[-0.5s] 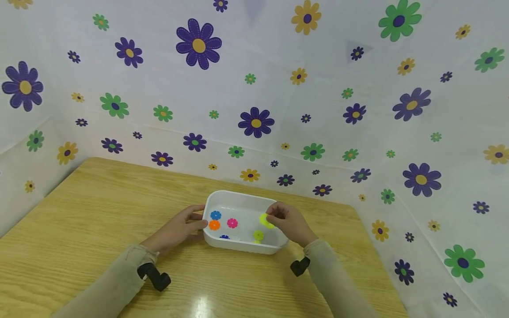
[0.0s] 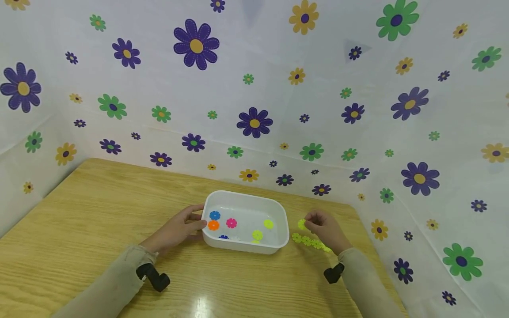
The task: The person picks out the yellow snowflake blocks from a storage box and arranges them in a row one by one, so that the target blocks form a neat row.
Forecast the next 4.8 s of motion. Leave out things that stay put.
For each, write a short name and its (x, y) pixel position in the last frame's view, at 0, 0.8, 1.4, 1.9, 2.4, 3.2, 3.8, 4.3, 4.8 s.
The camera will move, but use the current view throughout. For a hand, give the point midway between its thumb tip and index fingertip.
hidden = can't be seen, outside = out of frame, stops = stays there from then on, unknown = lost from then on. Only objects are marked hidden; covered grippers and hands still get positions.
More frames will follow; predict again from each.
yellow snowflake block: (303, 224) (338, 247) (334, 248) stops
right hand: (304, 219) (338, 240) (334, 242) (332, 241) (330, 241) (327, 233) (300, 219) (267, 221) (255, 230)

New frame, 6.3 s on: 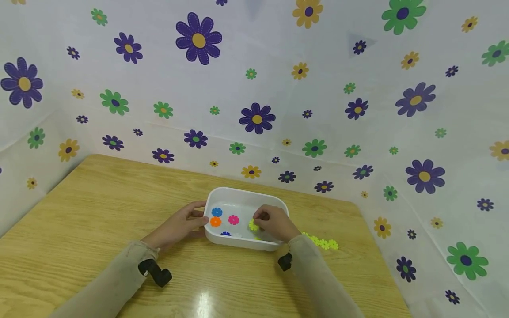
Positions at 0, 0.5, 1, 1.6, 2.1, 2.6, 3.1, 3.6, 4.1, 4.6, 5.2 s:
yellow snowflake block: (254, 225) (270, 211) (327, 227) (342, 242) stops
yellow snowflake block: (271, 221) (271, 221) (271, 221) (271, 221) (271, 221) (271, 221) (271, 221) (271, 221) (264, 220) (255, 228) (251, 230)
right hand: (256, 219) (272, 206) (327, 222) (343, 238) (342, 239) (327, 224) (283, 209) (260, 216) (259, 220) (255, 227) (253, 226)

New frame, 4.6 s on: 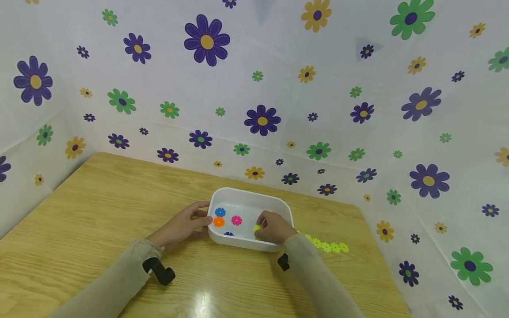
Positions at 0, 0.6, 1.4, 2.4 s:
yellow snowflake block: (258, 229) (254, 231) (256, 224) (301, 226)
right hand: (258, 228) (256, 227) (258, 220) (305, 223)

